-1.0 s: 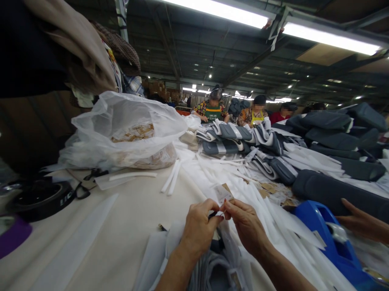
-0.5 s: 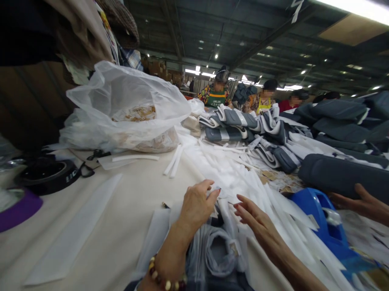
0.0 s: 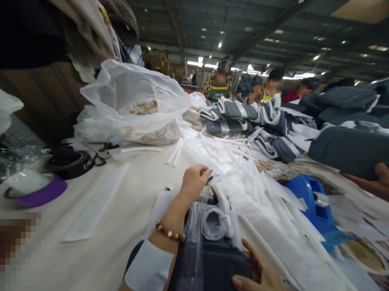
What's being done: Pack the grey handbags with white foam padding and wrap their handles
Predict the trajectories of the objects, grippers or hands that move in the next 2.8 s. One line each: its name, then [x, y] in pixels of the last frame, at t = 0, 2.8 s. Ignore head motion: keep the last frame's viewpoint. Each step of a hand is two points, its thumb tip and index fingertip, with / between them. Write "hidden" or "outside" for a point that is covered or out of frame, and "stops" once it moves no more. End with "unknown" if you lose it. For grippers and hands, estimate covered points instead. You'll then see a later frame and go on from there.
left hand: [211, 171]/[211, 173] [247, 97]/[237, 101]

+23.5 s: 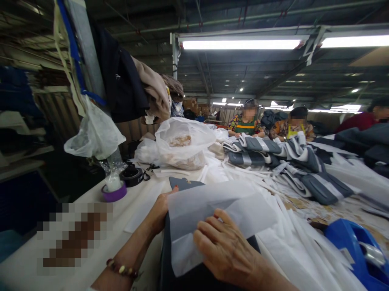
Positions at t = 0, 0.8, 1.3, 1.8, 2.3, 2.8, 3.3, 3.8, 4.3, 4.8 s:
grey flap handbag with gold buckle: [204, 242] [208, 239] [205, 244] [204, 243] [201, 219] [202, 222] [204, 231] [204, 236] stops
translucent white padding sheet: [216, 222] [213, 226] [212, 232] [213, 235] [203, 222] [202, 225] [204, 234] [206, 244] [210, 247] [210, 242]
left hand: [182, 187]/[184, 199] [164, 220]/[190, 197] [183, 209]/[186, 199] [184, 209]/[185, 199] [185, 208]/[185, 200] [185, 210]/[186, 199] [183, 207]/[178, 194] [200, 234]/[192, 222] [201, 218]/[188, 218] [185, 206]/[181, 215]
right hand: [198, 251]/[196, 245] [195, 244]/[193, 258] [191, 254]/[189, 254] [224, 249]/[213, 233] [207, 215]/[205, 207] [203, 213]/[208, 214] [198, 214]/[209, 218] [199, 218]/[210, 220] [213, 210]/[225, 215] [213, 202]/[224, 210]

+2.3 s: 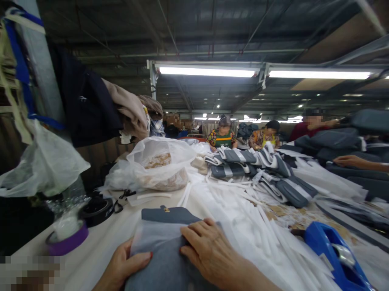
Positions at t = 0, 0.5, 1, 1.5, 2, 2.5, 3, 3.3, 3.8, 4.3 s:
grey flap handbag with gold buckle: [176, 259] [177, 262] [180, 275] [181, 282] [185, 287] [186, 281] [188, 281] [189, 285] outside outside
translucent white padding sheet: [179, 263] [177, 266] [180, 280] outside outside [190, 287] [190, 288] outside outside outside
left hand: [155, 250]/[158, 235] [155, 252]/[159, 234] [151, 249]/[150, 228] [175, 282]/[166, 265] [177, 256]/[163, 258] [159, 242]/[155, 255] [158, 249]/[149, 236] [157, 262]/[157, 237] [152, 265]/[152, 260] [162, 269]/[154, 254]
right hand: [184, 250]/[183, 240] [180, 249]/[186, 248] [174, 251]/[188, 252] [175, 257]/[189, 255] [192, 242]/[206, 245] [193, 230]/[205, 237] [202, 231]/[202, 214] [206, 237]/[203, 224] [210, 238]/[214, 236] [214, 240]/[212, 241]

